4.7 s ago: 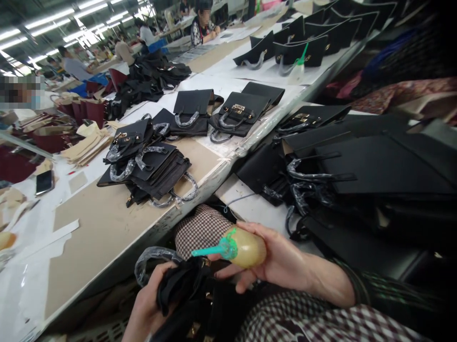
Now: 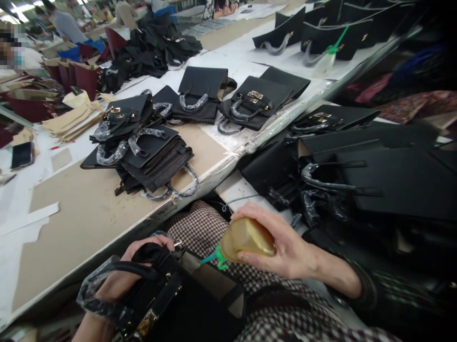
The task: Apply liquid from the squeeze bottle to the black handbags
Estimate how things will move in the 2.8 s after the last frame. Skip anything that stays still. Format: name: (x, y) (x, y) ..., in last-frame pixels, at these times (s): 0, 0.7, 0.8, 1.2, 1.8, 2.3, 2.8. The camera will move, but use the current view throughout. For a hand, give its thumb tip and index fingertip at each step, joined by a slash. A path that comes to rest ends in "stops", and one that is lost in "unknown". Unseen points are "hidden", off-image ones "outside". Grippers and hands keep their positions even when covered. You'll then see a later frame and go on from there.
yellow squeeze bottle with green nozzle: (244, 241) (250, 245) (250, 242) (247, 244) (258, 247) (254, 263) (265, 264)
black handbag with gold clasp: (182, 299) (185, 304) (185, 304) (187, 303) (186, 307) (187, 311) (184, 311)
left hand: (164, 258)/(157, 259) (172, 262)/(174, 257) (173, 263)/(175, 257) (175, 261)/(176, 256) (174, 262)/(172, 261) (177, 264)/(179, 257) (178, 264)/(179, 258)
right hand: (237, 258)/(234, 219) (241, 265)/(234, 225) (241, 263)/(238, 220) (237, 265)/(233, 226) (249, 264)/(245, 226) (246, 288)/(239, 240) (256, 285)/(247, 241)

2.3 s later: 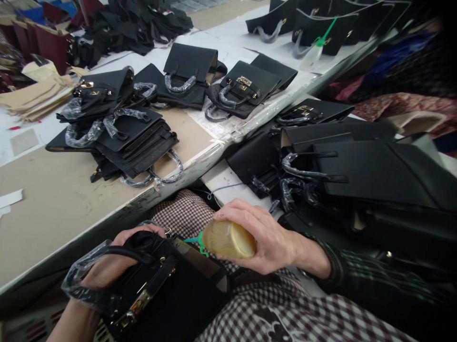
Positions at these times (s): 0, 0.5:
yellow squeeze bottle with green nozzle: (228, 239) (239, 240)
right hand: (221, 263)/(215, 219) (230, 260)/(224, 220)

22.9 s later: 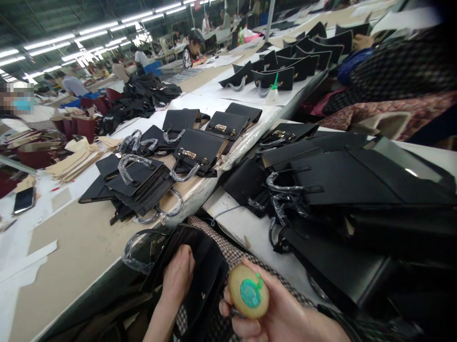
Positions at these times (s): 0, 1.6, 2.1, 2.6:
yellow squeeze bottle with green nozzle: (248, 291) (257, 248) (241, 267) (238, 273)
right hand: (242, 257)/(230, 304) (252, 226)/(233, 254) (233, 237)/(226, 267) (232, 242)/(220, 270)

